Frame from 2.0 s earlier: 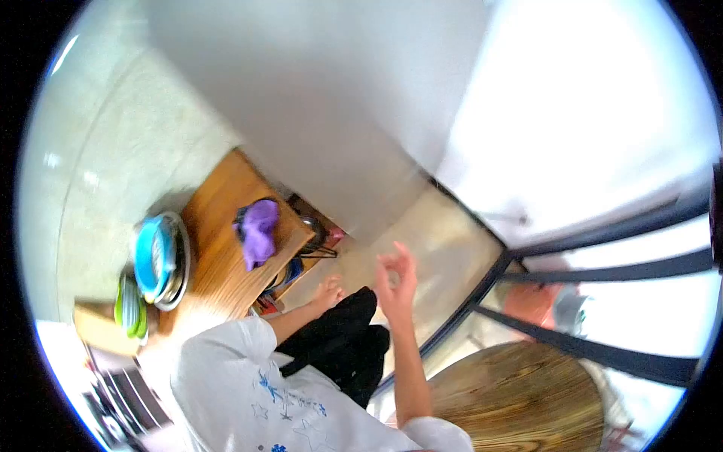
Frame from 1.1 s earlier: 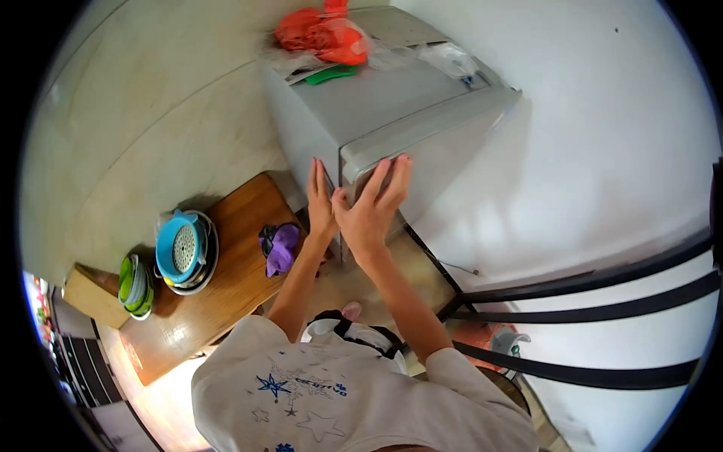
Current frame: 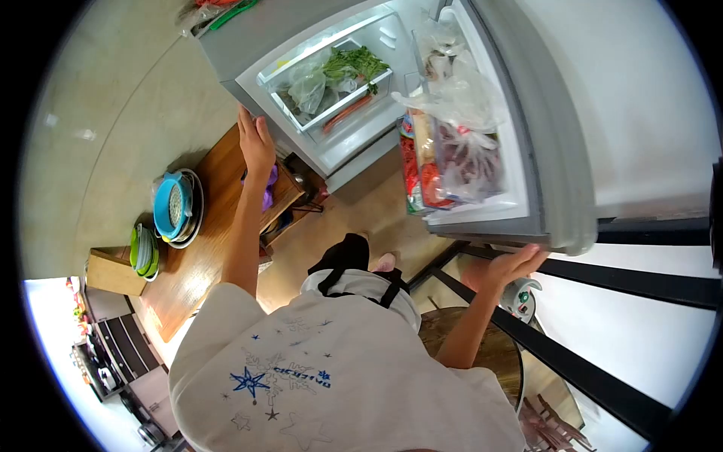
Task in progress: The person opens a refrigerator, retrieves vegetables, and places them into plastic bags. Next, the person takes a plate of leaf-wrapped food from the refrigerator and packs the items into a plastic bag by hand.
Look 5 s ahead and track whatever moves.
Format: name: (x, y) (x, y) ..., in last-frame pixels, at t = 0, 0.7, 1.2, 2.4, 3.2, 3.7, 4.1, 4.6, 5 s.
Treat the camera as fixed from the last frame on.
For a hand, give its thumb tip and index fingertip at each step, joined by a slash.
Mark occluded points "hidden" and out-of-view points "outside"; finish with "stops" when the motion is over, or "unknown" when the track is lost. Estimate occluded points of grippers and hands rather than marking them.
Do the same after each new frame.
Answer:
grey refrigerator door: (491, 141) (475, 81) stops
bunch of leafy green herbs: (354, 64) (354, 64) (362, 68) (344, 105) (347, 105) (328, 147) (309, 198) (319, 269) (329, 257)
left hand: (260, 116)/(242, 100) (259, 118)/(248, 107) (256, 125)/(252, 119) (266, 135)/(258, 135) (330, 112)/(334, 105) (322, 145)/(314, 147) (306, 187)/(303, 185) (286, 275)/(299, 282) (292, 262)/(300, 270)
right hand: (536, 245)/(549, 234) (584, 208)/(592, 200) (332, 70)/(335, 60) (331, 94)/(335, 99) (355, 98)/(342, 89) (319, 155)/(309, 147) (321, 207)/(289, 198) (327, 104)/(330, 99) (315, 71)/(325, 68)

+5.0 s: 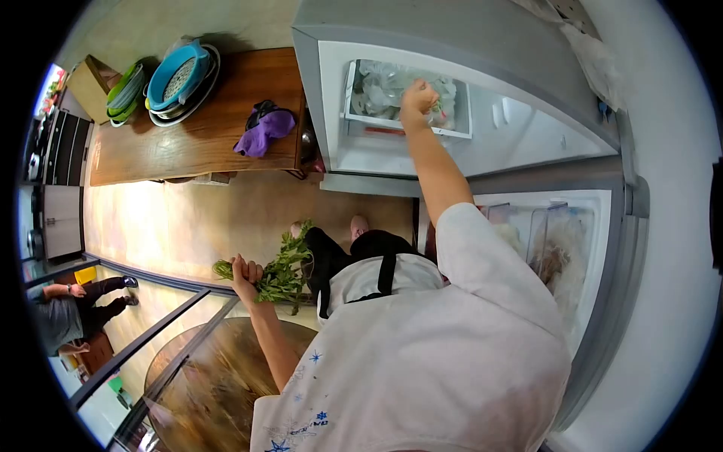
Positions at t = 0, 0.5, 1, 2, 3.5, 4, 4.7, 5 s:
bunch of leafy green herbs: (275, 275) (307, 242) (324, 233) (312, 226) (294, 211) (332, 213) (370, 214) (352, 203)
clear plastic bag: (391, 90) (417, 128) (375, 213) (292, 212) (299, 206) (316, 221) (362, 220) (361, 198)
left hand: (236, 255)/(238, 270) (300, 205)/(292, 211) (348, 193)/(344, 198) (319, 207)/(326, 201) (289, 214)/(287, 197) (307, 218)/(306, 216) (329, 225)/(329, 211) (321, 240)/(312, 211)
right hand: (414, 76)/(425, 82) (453, 118)/(442, 116) (360, 164)/(358, 170) (281, 283)/(292, 274) (300, 235)/(308, 237) (304, 233)/(305, 223) (322, 228)/(312, 210) (358, 209)/(350, 192)

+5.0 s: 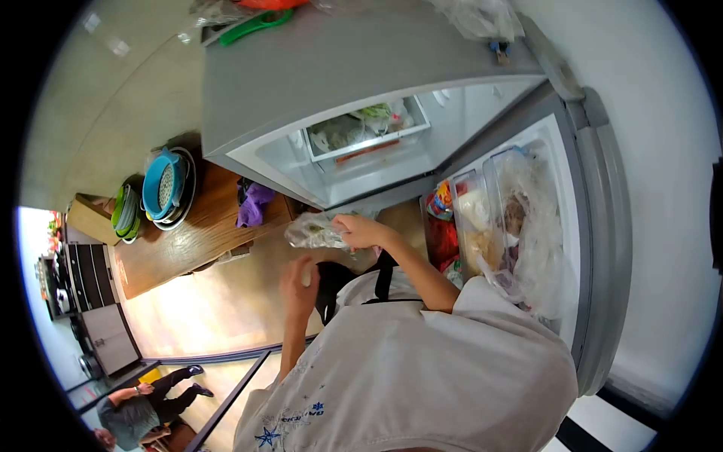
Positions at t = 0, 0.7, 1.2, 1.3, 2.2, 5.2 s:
bunch of leafy green herbs: (337, 232) (285, 277) (278, 315) (277, 317) (274, 343) (232, 376)
clear plastic bag: (323, 231) (292, 277) (281, 319) (279, 319) (270, 343) (232, 376)
clear bag of green vegetables: (378, 116) (378, 116) (363, 116) (351, 122) (395, 101) (432, 232)
left hand: (321, 271)/(306, 251) (266, 285)/(271, 280) (259, 330)/(263, 325) (260, 331)/(262, 326) (267, 357)/(256, 344) (191, 369)/(200, 385)
right hand: (342, 235)/(332, 224) (336, 132)/(343, 133) (346, 108)/(340, 112) (360, 118)/(351, 121) (403, 118)/(414, 115) (467, 123)/(468, 119)

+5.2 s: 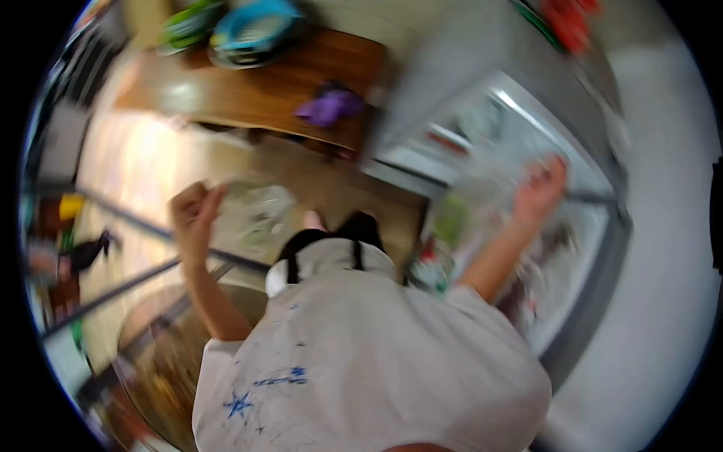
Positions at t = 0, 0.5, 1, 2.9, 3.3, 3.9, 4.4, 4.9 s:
bunch of leafy green herbs: (251, 217) (249, 230) (247, 247) (167, 192) (190, 212) (219, 235) (197, 235) (169, 234)
clear plastic bag: (251, 217) (271, 241) (247, 247) (172, 191) (192, 207) (218, 225) (199, 222) (172, 219)
clear bag of green vegetables: (469, 203) (412, 169) (295, 187) (235, 149) (219, 118) (201, 76) (227, 194) (289, 166)
left hand: (209, 187)/(203, 210) (323, 182)/(301, 189) (242, 195)/(236, 210) (198, 117)/(188, 118) unknown
right hand: (545, 152)/(546, 151) (474, 176)/(489, 180) (354, 197)/(384, 199) (278, 140)/(258, 73) unknown

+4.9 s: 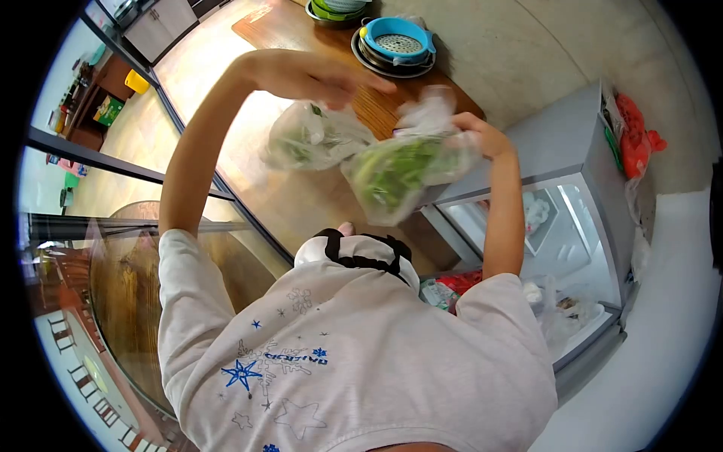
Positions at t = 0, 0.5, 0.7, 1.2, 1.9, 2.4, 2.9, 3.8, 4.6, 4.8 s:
bunch of leafy green herbs: (298, 145) (339, 168) (297, 138) (332, 149) (305, 94) hidden hidden hidden hidden hidden
clear plastic bag: (313, 136) (335, 148) (309, 124) (327, 142) (315, 100) (345, 142) (369, 161) (388, 172) (431, 245) (437, 250)
clear bag of green vegetables: (404, 167) (456, 126) (425, 139) (386, 122) (365, 133) (355, 137) (370, 155) (399, 188) (460, 242) (457, 241)
left hand: (345, 106)/(383, 94) (315, 95)/(320, 95) (325, 95)/(316, 94) (331, 90)/(318, 104) (360, 96)/(361, 106) (348, 101)/(353, 105) (374, 124)/(365, 141) (357, 138)/(360, 144) (437, 228)/(433, 216) (441, 223)/(432, 215)
right hand: (451, 138)/(440, 123) (519, 128)/(510, 119) (490, 140)/(479, 129) (436, 152)/(423, 139) (385, 153)/(386, 140) (378, 163)/(368, 142) (354, 150)/(363, 136) (437, 187)/(433, 188) (462, 253)/(470, 266) (465, 264)/(470, 276)

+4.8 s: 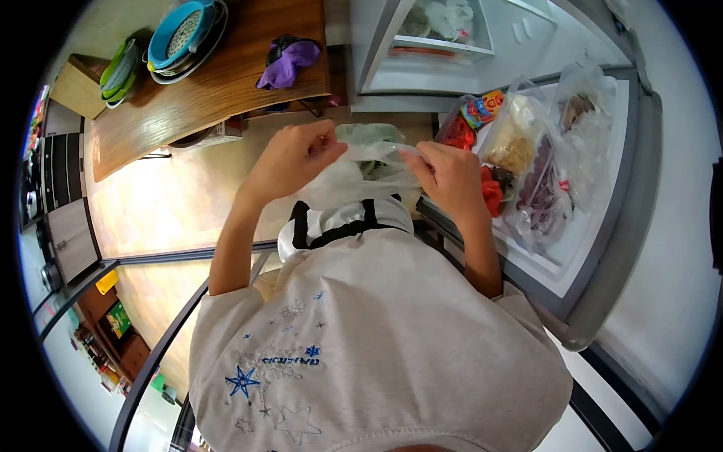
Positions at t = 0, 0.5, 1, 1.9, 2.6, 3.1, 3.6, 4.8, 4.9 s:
clear plastic bag: (359, 175) (372, 166) (398, 171) (322, 145) (293, 130) (291, 117) (295, 107) (276, 139) (277, 137)
clear bag of green vegetables: (371, 145) (378, 128) (362, 129) (343, 131) (313, 120) (321, 110) (318, 105) (316, 124) (318, 123)
left hand: (336, 146)/(320, 148) (343, 127)/(327, 132) (384, 141)/(372, 147) (293, 132)/(306, 149) (264, 117)/(281, 127) (262, 108)/(278, 111) (267, 103)/(283, 109) (251, 148)/(267, 151) (253, 147)/(268, 149)
right hand: (403, 158)/(422, 161) (426, 168)/(434, 171) (440, 163)/(437, 175) (456, 177)/(480, 171) (464, 176)/(485, 174) (470, 171)/(485, 172) (441, 125)/(444, 127) (420, 45)/(403, 48) (419, 48)/(403, 51)

